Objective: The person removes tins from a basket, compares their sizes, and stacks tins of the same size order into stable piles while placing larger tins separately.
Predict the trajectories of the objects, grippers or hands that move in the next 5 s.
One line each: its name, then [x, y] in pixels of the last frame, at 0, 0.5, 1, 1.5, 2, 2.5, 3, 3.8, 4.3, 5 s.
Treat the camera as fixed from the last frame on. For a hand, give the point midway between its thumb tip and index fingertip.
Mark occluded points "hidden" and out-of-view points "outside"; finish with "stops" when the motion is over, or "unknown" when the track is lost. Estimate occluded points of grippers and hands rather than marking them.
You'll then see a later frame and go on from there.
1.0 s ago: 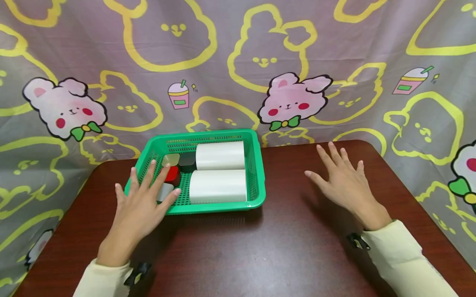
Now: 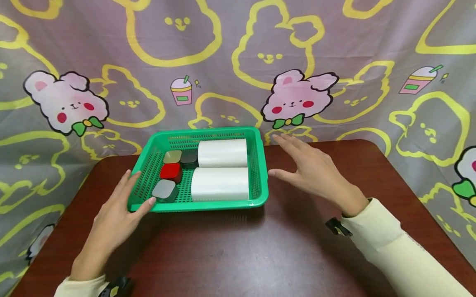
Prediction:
large white cylindrical tin: [220, 184] [220, 184] [220, 184] [220, 184] [220, 184] [216, 184] [217, 184] [219, 182] [219, 173] [234, 146]
right hand: [273, 155] [236, 167] [216, 177] [207, 184] [205, 189] [202, 191] [204, 190] [207, 183] [210, 171] [234, 147]

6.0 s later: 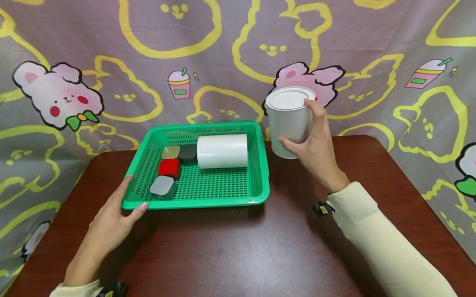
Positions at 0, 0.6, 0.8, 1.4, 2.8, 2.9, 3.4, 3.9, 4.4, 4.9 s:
large white cylindrical tin: [289, 122] [291, 130] [290, 133] [291, 139] stops
right hand: [292, 121] [293, 127] [292, 129] [293, 136] [298, 138] [298, 139] [300, 133] [295, 129] [277, 131] [252, 138]

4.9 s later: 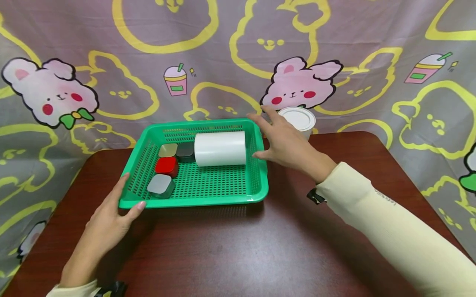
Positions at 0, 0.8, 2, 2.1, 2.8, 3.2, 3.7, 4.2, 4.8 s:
right hand: [250, 135] [221, 138] [199, 154] [199, 154] [201, 155] [202, 153] [198, 156] [194, 156] [195, 148]

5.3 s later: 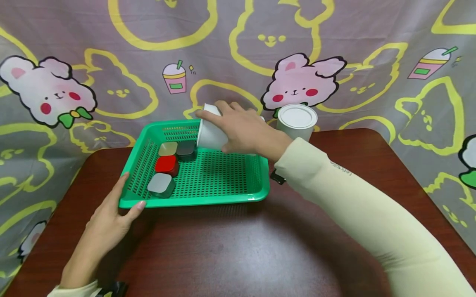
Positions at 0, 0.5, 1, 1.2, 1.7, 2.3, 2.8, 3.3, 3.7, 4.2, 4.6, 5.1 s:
large white cylindrical tin: [229, 130] [244, 120] [279, 106] [299, 105] [336, 110] [352, 112] [345, 120] [337, 125] [334, 129] stops
right hand: [208, 133] [232, 119] [277, 104] [299, 101] [340, 102] [355, 100] [347, 110] [340, 115] [338, 124] [337, 125] [338, 125] [343, 121]

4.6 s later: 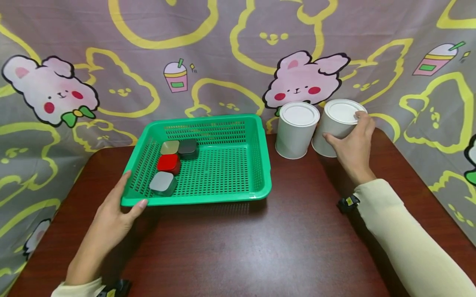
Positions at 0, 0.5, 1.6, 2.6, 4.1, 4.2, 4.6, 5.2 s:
right hand: [341, 123] [346, 119] [319, 108] [232, 125] [187, 138] [186, 138] [183, 145] [181, 149]

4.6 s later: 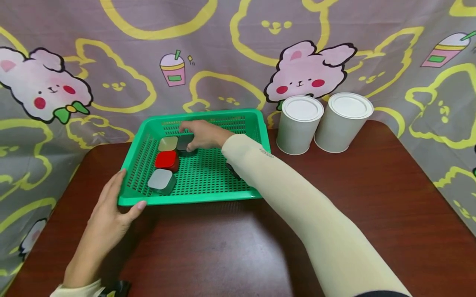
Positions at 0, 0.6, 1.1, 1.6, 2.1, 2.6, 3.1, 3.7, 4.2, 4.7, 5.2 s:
small black square tin: [187, 145] [185, 145] [185, 147] [185, 146] [186, 144] [186, 137] [191, 130] [203, 121] [230, 127] [269, 132] [299, 144]
right hand: [181, 141] [180, 146] [181, 147] [184, 146] [183, 144] [183, 137] [189, 129] [203, 118] [231, 126] [272, 130] [302, 144]

